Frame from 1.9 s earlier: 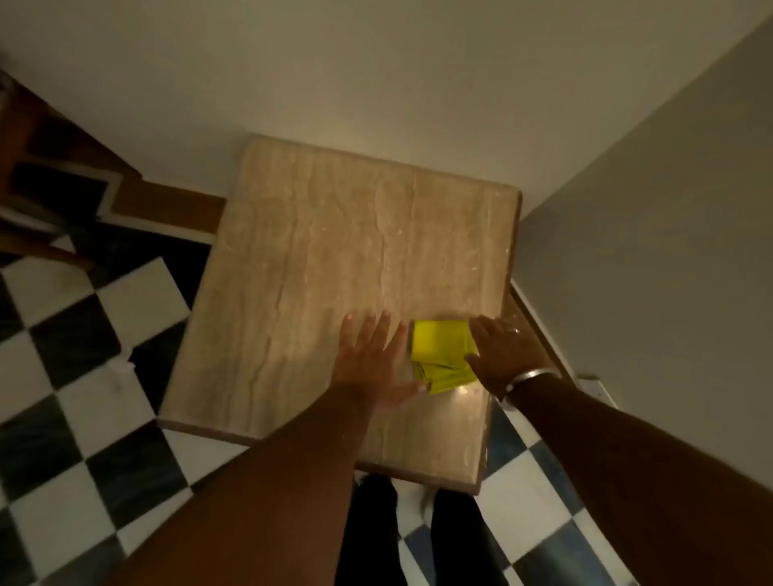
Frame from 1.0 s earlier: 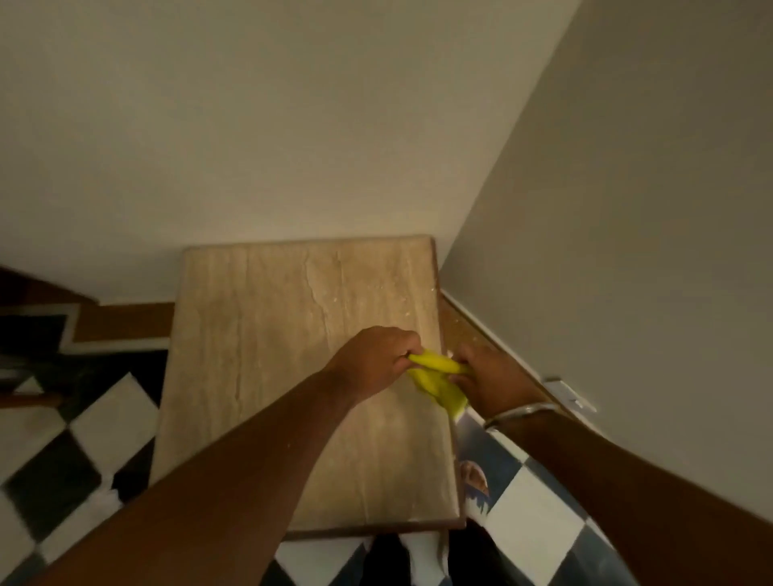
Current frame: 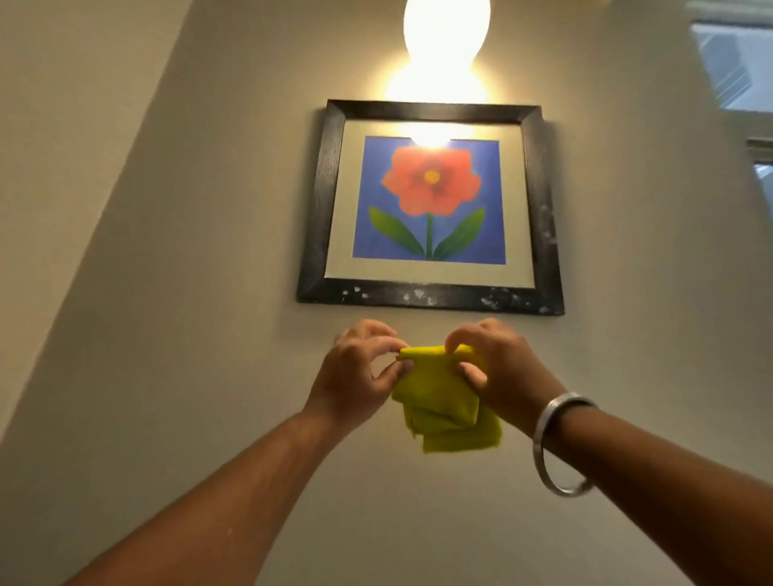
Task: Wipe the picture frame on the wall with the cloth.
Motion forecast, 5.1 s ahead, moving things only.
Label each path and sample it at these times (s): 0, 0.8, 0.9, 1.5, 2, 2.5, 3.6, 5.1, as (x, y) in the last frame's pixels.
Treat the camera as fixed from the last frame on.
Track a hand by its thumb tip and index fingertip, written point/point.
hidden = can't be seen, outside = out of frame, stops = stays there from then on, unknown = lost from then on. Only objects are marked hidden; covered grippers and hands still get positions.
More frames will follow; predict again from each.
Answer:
yellow cloth: (444, 396) (414, 305) (419, 305) (524, 312) (532, 313) (522, 314) (529, 228) (372, 311)
left hand: (408, 355)/(405, 344) (366, 281)/(331, 243) (370, 282)/(330, 243) (372, 286)/(334, 246) (374, 287)/(343, 245) (372, 287)/(349, 244) (373, 289)/(353, 244) (332, 337)/(307, 271)
right hand: (457, 361)/(445, 346) (397, 310)/(409, 269) (409, 311)/(416, 275) (518, 326)/(519, 286) (526, 324)/(526, 282) (505, 322)/(511, 283) (520, 231)/(535, 196) (363, 319)/(353, 284)

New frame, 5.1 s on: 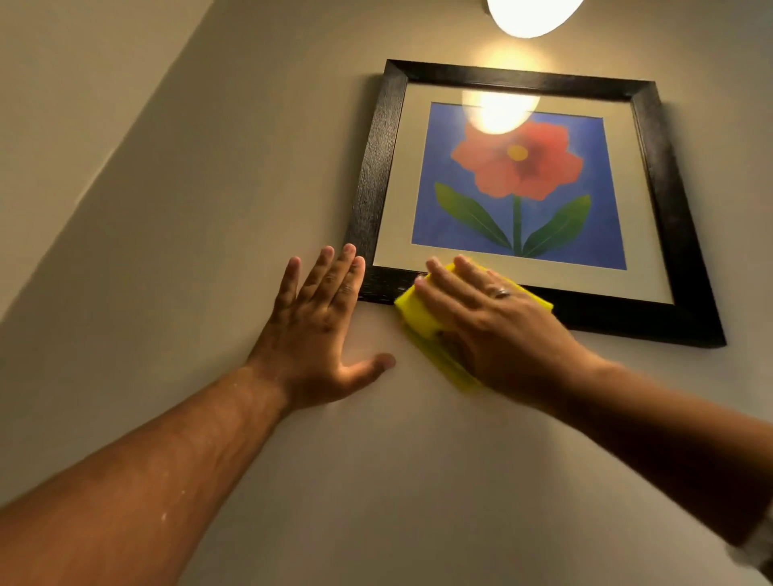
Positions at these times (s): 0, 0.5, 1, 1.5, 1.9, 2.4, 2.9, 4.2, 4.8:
yellow cloth: (453, 319) (421, 313) (416, 321) (420, 314) (611, 330) (628, 270) (643, 285) (651, 233) (586, 242)
left hand: (392, 355)/(359, 259) (392, 353)/(360, 257) (390, 354)/(358, 259) (389, 354)/(357, 261) (477, 308)/(431, 242) (539, 283)/(531, 219) (555, 279)/(538, 212) (569, 287)/(540, 217) (557, 298)/(437, 208)
right hand: (440, 330)/(424, 279) (405, 297)/(399, 256) (409, 305)/(413, 271) (433, 312)/(432, 290) (596, 327)/(590, 279) (628, 251)/(637, 206) (652, 260)/(661, 209) (661, 221)/(659, 175) (601, 238)/(587, 191)

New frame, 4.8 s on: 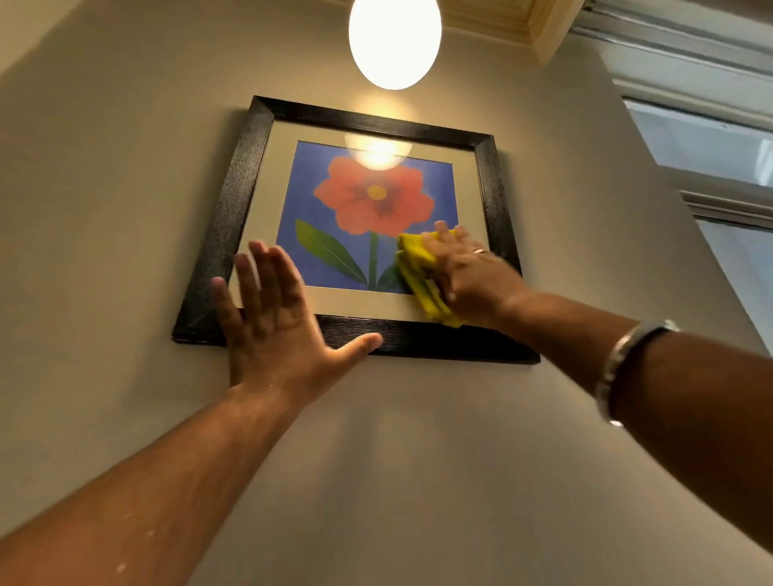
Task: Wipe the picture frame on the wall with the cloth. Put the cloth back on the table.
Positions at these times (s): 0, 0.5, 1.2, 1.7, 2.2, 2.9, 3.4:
yellow cloth: (428, 278) (423, 265) (462, 253) (512, 395) outside hidden hidden
left hand: (378, 332)/(265, 245) (340, 358)/(244, 266) (343, 395)/(268, 282) (338, 393)/(277, 293) (8, 551)/outside unknown
right hand: (438, 274)/(427, 232) (422, 258)/(414, 223) (472, 253)/(470, 211) (542, 413)/(514, 344) outside unknown

